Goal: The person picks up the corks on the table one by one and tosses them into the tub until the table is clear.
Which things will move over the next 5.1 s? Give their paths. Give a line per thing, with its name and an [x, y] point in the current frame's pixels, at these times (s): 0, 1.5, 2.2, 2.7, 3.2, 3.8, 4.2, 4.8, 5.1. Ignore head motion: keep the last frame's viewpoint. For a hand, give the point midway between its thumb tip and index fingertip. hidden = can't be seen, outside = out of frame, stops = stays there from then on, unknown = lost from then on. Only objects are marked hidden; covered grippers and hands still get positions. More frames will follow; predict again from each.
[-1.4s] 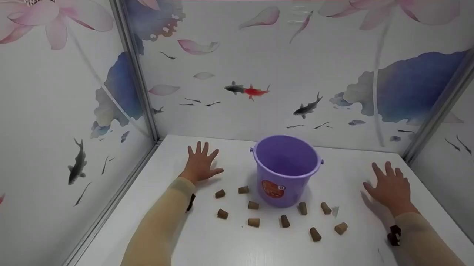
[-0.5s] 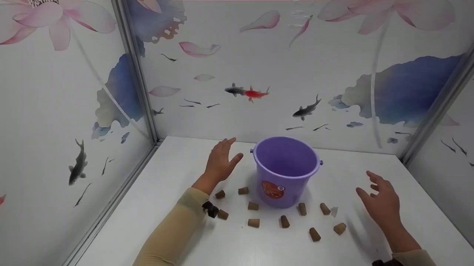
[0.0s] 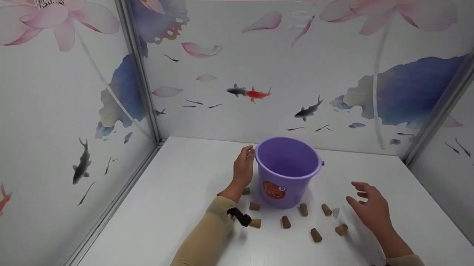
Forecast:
brown cork: [341, 230] [341, 230] [341, 230] [341, 228] [341, 227] [342, 226] [343, 225] [343, 219] [345, 212]
right hand: [351, 190] [341, 213] [337, 224] [336, 229] [337, 231] [338, 231] [339, 229] [337, 224] [338, 217]

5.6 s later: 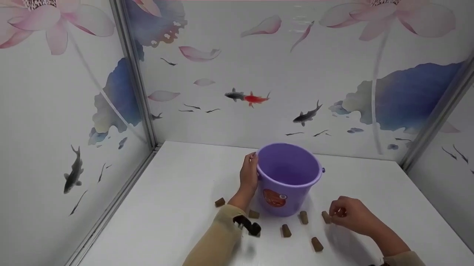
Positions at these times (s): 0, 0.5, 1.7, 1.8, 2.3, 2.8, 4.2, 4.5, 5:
brown cork: [338, 212] [342, 202] [348, 181] [348, 179] [345, 171] [336, 166] [316, 156] [314, 155] [309, 150]
right hand: [332, 217] [334, 207] [341, 182] [341, 181] [338, 171] [329, 166] [310, 156] [307, 154] [303, 150]

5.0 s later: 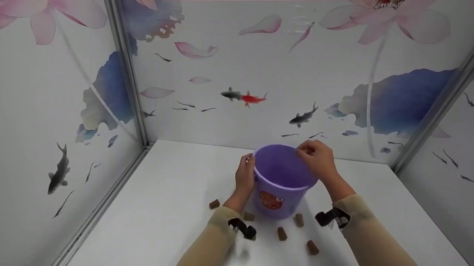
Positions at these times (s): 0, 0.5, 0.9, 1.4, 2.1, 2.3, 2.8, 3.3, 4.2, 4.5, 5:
brown cork: [306, 152] [303, 152] [301, 154] [292, 163] hidden hidden hidden hidden hidden hidden hidden
right hand: [300, 152] [297, 152] [296, 153] [295, 154] [306, 156] [311, 159] [320, 166] [323, 176] [322, 193] [322, 197] [321, 199]

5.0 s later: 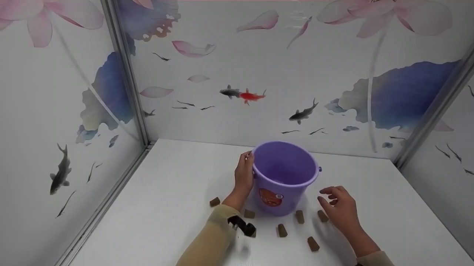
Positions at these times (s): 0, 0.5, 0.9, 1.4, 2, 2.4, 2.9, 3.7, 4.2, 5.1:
right hand: [321, 195] [321, 194] [322, 195] [322, 196] [320, 198] [318, 201] [317, 205] [317, 210] [318, 212] [319, 214]

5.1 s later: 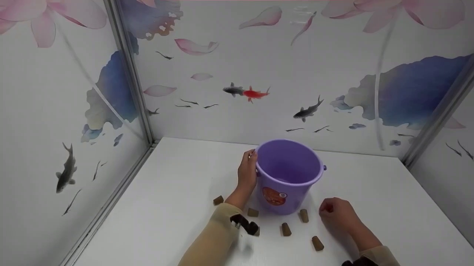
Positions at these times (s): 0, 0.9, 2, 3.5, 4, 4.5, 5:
brown cork: [327, 211] [326, 212] [329, 208] [335, 191] [337, 187] [335, 185] [342, 175]
right hand: [324, 213] [324, 213] [325, 210] [330, 194] [331, 188] [330, 186] [337, 176]

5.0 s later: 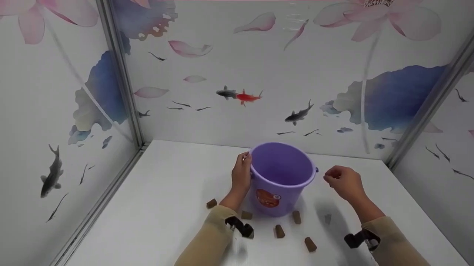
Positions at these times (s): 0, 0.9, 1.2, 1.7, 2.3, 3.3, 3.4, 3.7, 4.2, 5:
brown cork: [333, 177] [335, 167] [333, 164] [330, 158] [323, 151] [308, 145] [307, 144] [302, 145] [295, 147] [297, 147]
right hand: [327, 178] [330, 166] [328, 164] [325, 158] [319, 151] [304, 145] [302, 144] [297, 145] [289, 148] [292, 147]

